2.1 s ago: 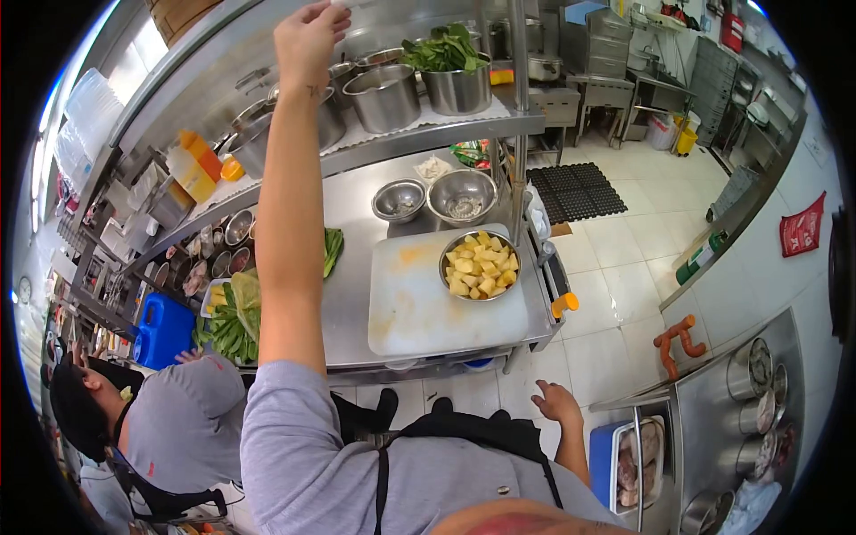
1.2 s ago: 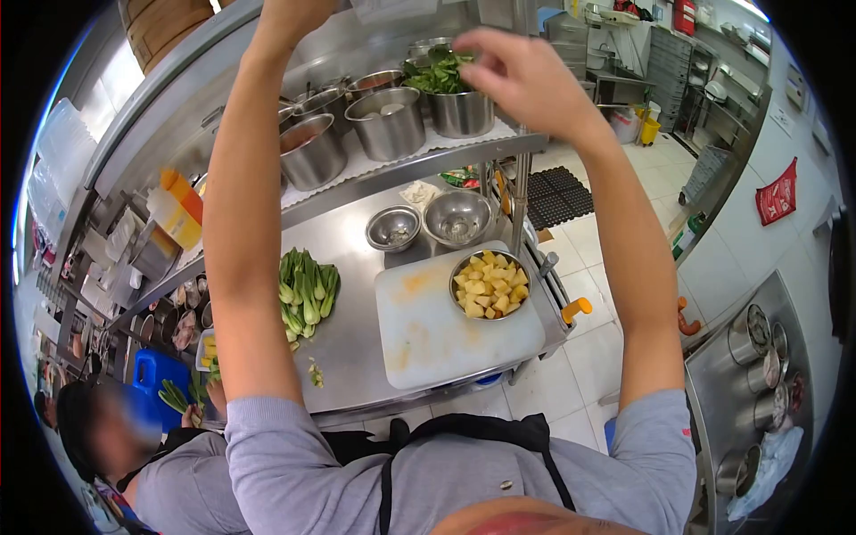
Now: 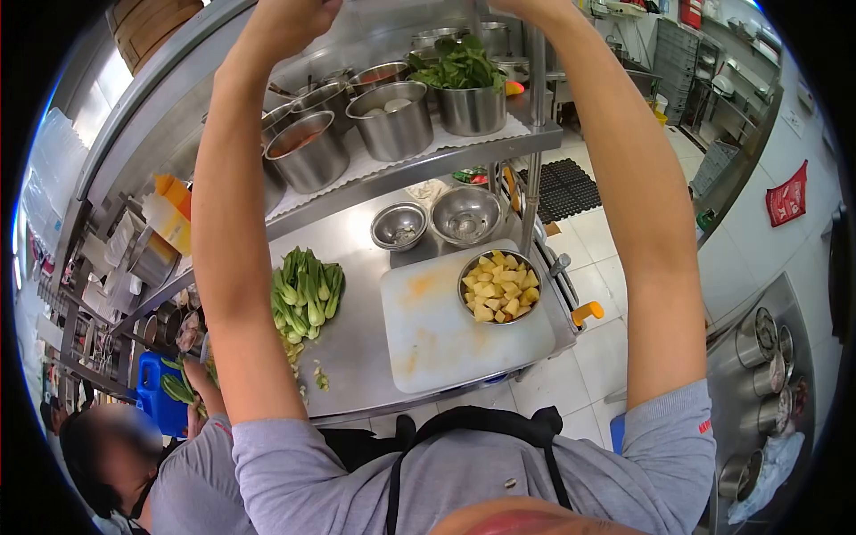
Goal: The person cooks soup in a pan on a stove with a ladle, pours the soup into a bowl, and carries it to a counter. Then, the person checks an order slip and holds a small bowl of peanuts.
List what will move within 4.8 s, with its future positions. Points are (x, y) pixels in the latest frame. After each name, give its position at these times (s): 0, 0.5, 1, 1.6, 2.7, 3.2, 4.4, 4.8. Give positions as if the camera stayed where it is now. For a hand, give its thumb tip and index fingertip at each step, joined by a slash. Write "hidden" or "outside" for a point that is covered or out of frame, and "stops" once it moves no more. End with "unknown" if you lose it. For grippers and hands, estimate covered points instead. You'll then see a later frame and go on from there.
right hand: outside outside outside outside (424, 9)/outside (452, 33)/(450, 12) outside (480, 7)/outside

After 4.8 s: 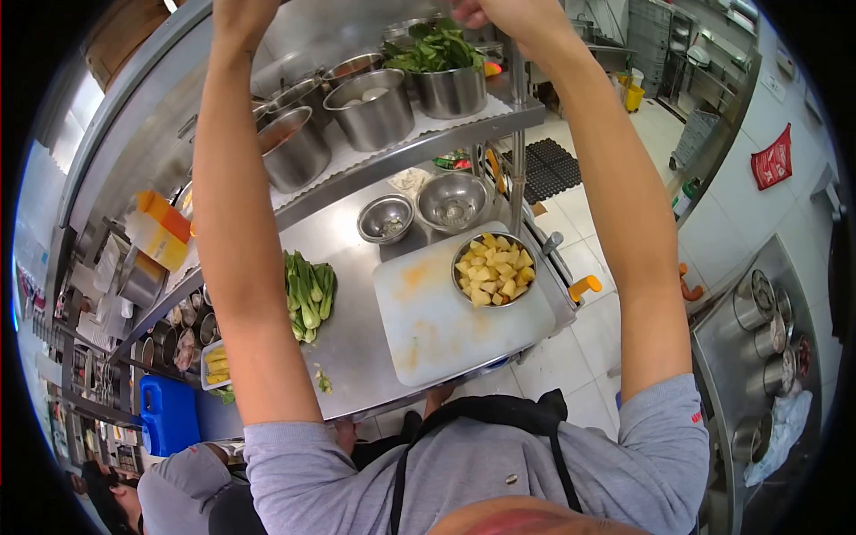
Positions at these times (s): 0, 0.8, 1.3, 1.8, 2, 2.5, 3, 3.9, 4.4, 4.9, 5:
left hand: outside (667, 279)/(664, 267) (650, 309)/(644, 293) (653, 230)/(640, 220) (652, 222)/(638, 215) (635, 175)/(624, 174) (590, 141)/(582, 143) (536, 161)/(536, 166) (509, 141)/(513, 147) (475, 151)/(478, 156) (477, 153)/(481, 158)
right hand: outside (691, 375)/(701, 359) (666, 315)/(661, 308) (653, 238)/(645, 233) (632, 219)/(621, 216) (636, 179)/(628, 175) (610, 141)/(604, 140) (564, 90)/(560, 91) (513, 83)/(506, 85) (462, 88)/(455, 90) (452, 92)/(447, 95)

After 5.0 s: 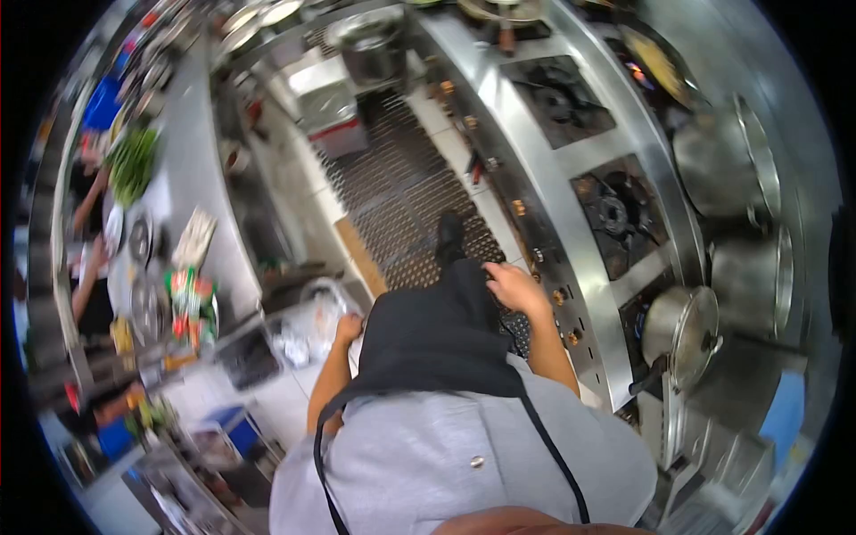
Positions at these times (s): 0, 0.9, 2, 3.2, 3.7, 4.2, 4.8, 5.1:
small white cup of peanuts: (235, 158) (235, 158) (245, 124) (295, 19) (292, 31) (287, 23) (285, 24) (283, 10)
left hand: (363, 316)/(364, 321) (357, 199)/(357, 210) (251, 149)/(254, 151) (308, 59)/(308, 66) (311, 77)/(314, 82) (310, 82)/(314, 86) (310, 92)/(315, 92) (304, 84)/(306, 84)
right hand: (491, 283)/(490, 266) (447, 101)/(435, 92) (312, 56)/(309, 57) (302, 41)/(304, 45) (304, 61)/(312, 57) outside (320, 27)/(324, 27) (301, 13)/(304, 15)

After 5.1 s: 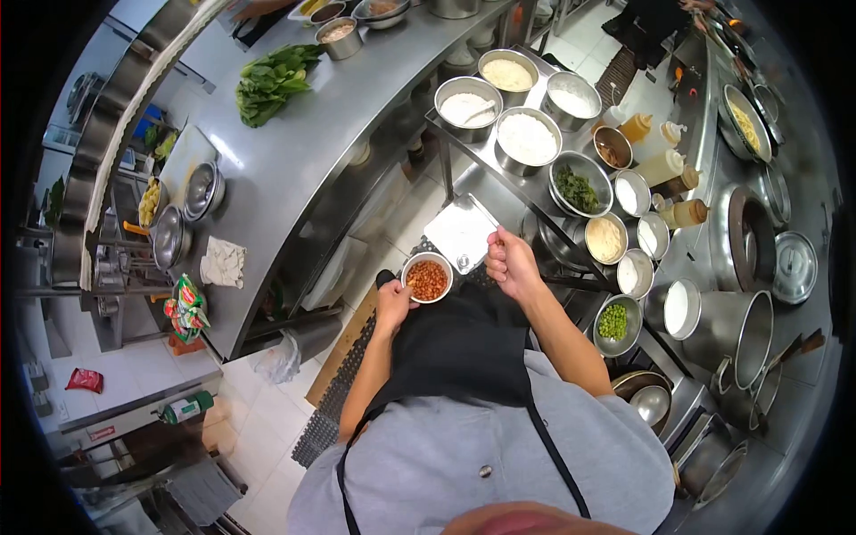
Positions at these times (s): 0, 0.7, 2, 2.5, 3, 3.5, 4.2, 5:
small white cup of peanuts: (427, 278) (422, 288) (392, 294) (377, 287) (320, 230) (325, 213) stops
left hand: (410, 283)/(407, 292) (407, 298)/(405, 306) (394, 303)/(393, 312) (381, 299)/(385, 303) (325, 243)/(325, 243) (388, 290)/(386, 296) (393, 298)/(393, 306) (383, 277)/(381, 282)
right hand: (501, 224)/(494, 237) (478, 389)/(453, 464) (339, 323)/(360, 377) (508, 258)/(504, 264) (527, 268)/(520, 274) (498, 195)/(465, 206) (476, 196)/(450, 219) (520, 297)/(520, 298)

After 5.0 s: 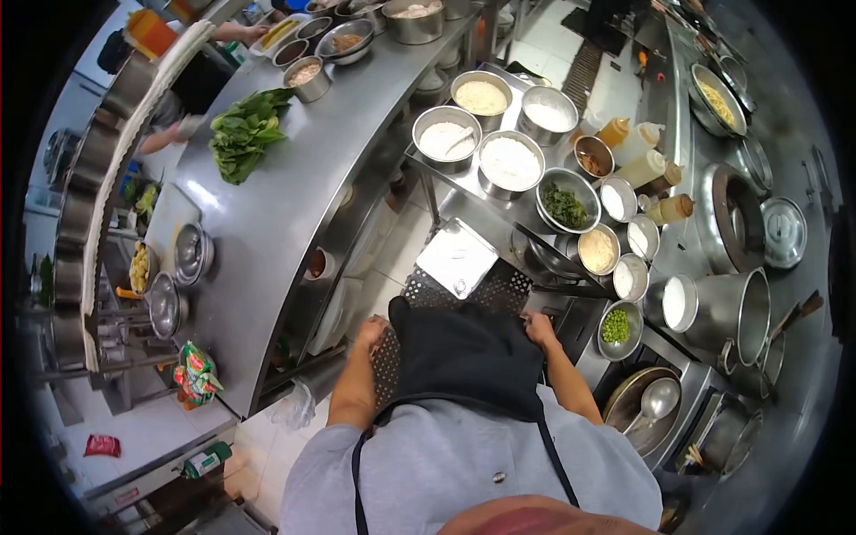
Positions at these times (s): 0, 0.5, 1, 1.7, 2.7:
small white cup of peanuts: (318, 263) (318, 263) (328, 254) (537, 296) (547, 323)
left hand: (385, 317)/(384, 322) (317, 275)/(327, 277) (330, 262)/(335, 264) (483, 267)/(475, 269) (495, 290)/(485, 294)
right hand: (523, 318)/(522, 318) (519, 350)/(521, 349) (481, 345)/(485, 344) (543, 296)/(546, 291) (521, 299)/(527, 304)

